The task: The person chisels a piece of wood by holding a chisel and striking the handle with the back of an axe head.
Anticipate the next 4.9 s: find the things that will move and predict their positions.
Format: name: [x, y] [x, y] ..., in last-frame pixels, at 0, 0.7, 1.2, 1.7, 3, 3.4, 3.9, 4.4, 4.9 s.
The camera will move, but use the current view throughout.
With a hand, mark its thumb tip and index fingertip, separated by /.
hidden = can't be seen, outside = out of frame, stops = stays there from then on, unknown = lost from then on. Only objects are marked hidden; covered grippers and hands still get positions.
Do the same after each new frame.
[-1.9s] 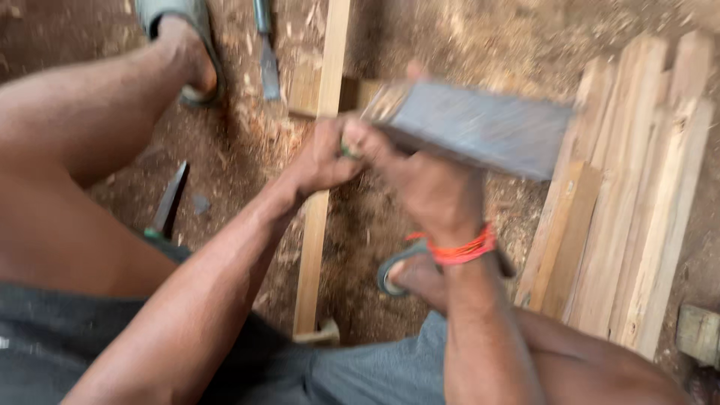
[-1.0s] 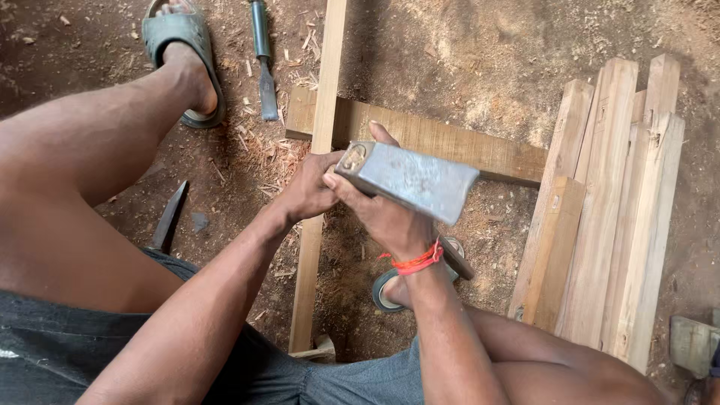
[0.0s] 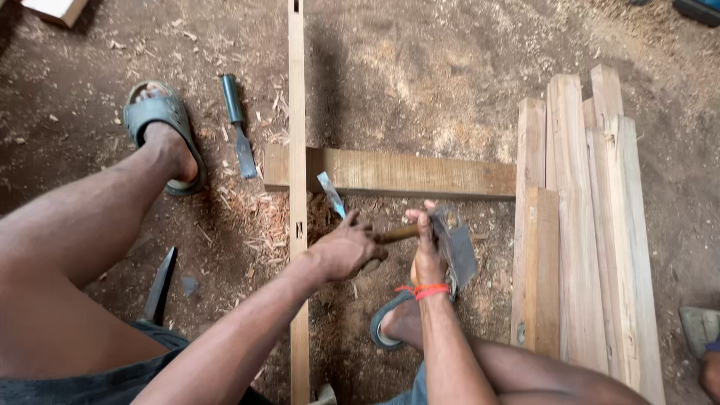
axe head (adze) with wooden handle: [452, 245] [458, 239] [449, 225] [447, 228] [441, 247] [436, 234] stops
narrow chisel with green handle: [341, 211] [331, 228] stops
wide chisel with dark green handle: [238, 126] [238, 126] [243, 129] [247, 99] [256, 171] stops
long chisel with bright green handle: [156, 297] [156, 297] [156, 297] [156, 297] [156, 297] [215, 251] [322, 235] [347, 189] [318, 191]
left hand: [366, 255]/[386, 257] [272, 146]/[272, 148] [253, 119]/[225, 115] [255, 101]/[243, 88] [237, 192]/[227, 193] [227, 216]/[215, 220] [317, 217]/[317, 193] [302, 185]/[321, 182] [332, 217]/[317, 213]
right hand: [421, 221]/[428, 204] [430, 221]/[430, 207] [422, 226]/[423, 212] [414, 217]/[413, 202] [405, 229]/[403, 214] [398, 220]/[399, 204] [392, 218]/[396, 203] [388, 218]/[391, 202] [393, 217]/[398, 200]

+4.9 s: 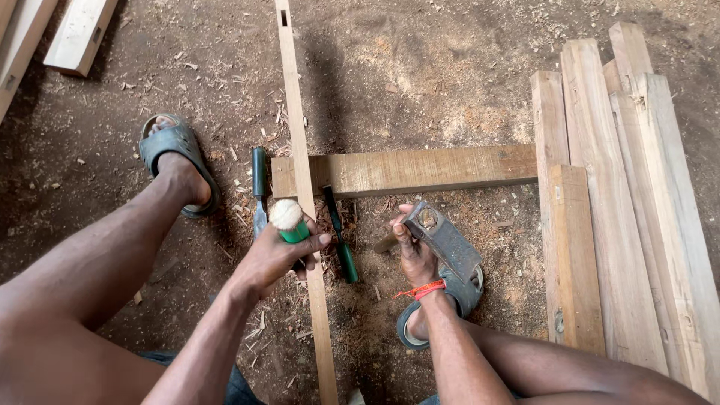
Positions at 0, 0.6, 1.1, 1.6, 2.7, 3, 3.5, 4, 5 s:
axe head (adze) with wooden handle: [442, 239] [439, 238] [438, 236] [437, 235] [325, 209] [350, 193] [310, 214] [412, 227] [423, 211]
long chisel with bright green handle: [291, 226] [291, 214] [280, 208] [273, 207] [288, 194] [293, 202] [301, 214] [308, 226] [249, 208]
left hand: [328, 239]/[316, 235] [330, 211]/[317, 207] [322, 202]/[308, 199] [316, 197]/[298, 199] [316, 189]/[310, 174] [325, 207]/[298, 172] [315, 216]/[315, 195] [345, 225]/[328, 227] [284, 188]/[281, 205]
right hand: [396, 229]/[402, 209] [394, 230]/[398, 209] [391, 230]/[397, 207] [390, 229]/[396, 207] [256, 232]/[278, 188] [259, 222]/[279, 184] [251, 235]/[273, 179] [356, 223]/[368, 199] [382, 203]/[388, 183]

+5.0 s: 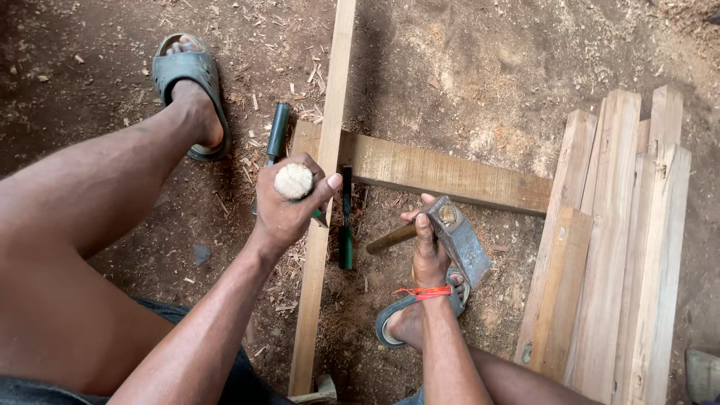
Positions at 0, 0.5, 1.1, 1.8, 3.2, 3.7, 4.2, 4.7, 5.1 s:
axe head (adze) with wooden handle: [458, 236] [453, 235] [308, 199] [362, 223] [477, 264] [472, 262] [461, 264] [403, 254] [386, 234]
long chisel with bright green handle: [300, 191] [293, 188] hidden hidden [359, 279] [356, 279] [352, 268] hidden hidden
left hand: [337, 177]/[324, 192] [326, 172]/[316, 186] [352, 204]/[343, 167] [359, 210]/[363, 195] [367, 325]/[389, 309] [363, 325]/[387, 307] [377, 293]/[380, 285] [370, 237]/[380, 204] [369, 237]/[378, 194]
right hand: [420, 216]/[426, 196] [412, 219]/[421, 194] [270, 237]/[293, 178] [317, 233]/[339, 223] [442, 245]/[449, 215] [434, 247]/[442, 216] [418, 251]/[428, 214] [328, 256]/[355, 221] [330, 242]/[354, 215]

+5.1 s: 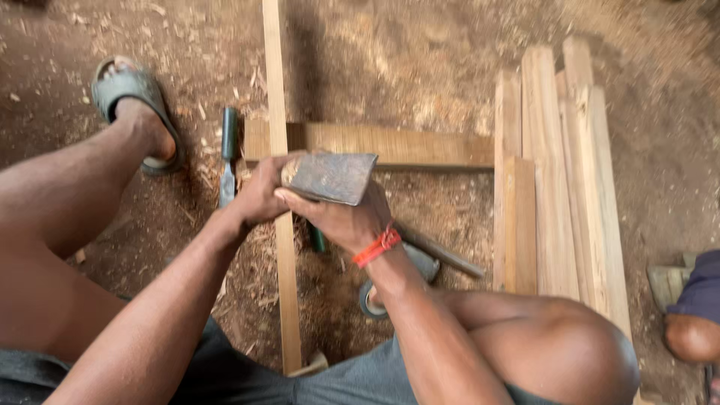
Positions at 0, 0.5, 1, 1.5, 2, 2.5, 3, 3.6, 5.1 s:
axe head (adze) with wooden handle: [330, 178] [373, 184] [351, 177] [343, 198] [414, 200] [404, 201] [387, 194] [380, 193] [318, 177]
long chisel with bright green handle: hidden hidden hidden [291, 191] [261, 169] [254, 167] [259, 173] [266, 178] hidden
left hand: [324, 197]/[325, 159] [317, 188]/[312, 159] [316, 191]/[317, 165] [318, 209]/[310, 191] [305, 177]/[286, 170] [289, 168]/[274, 164] [300, 177]/[282, 172] [303, 186]/[289, 175] [316, 192]/[312, 156]
right hand: [283, 192]/[299, 167] [290, 189]/[316, 139] [282, 187]/[299, 159] [294, 217]/[307, 186] [374, 191]/[383, 169] [364, 193]/[374, 170] [309, 214]/[329, 145] [288, 220]/[315, 141] [269, 190]/[282, 164]

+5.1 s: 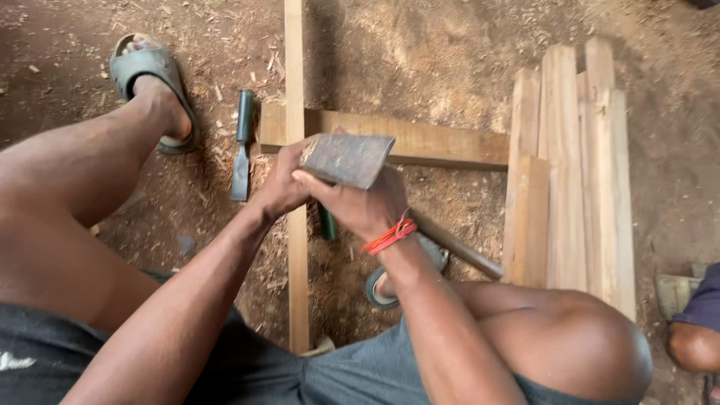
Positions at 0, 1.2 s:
axe head (adze) with wooden handle: [348, 159] [343, 175]
left hand: [340, 175]/[339, 139] [332, 180]/[323, 168]
right hand: [299, 168]/[313, 143] [307, 196]/[328, 170]

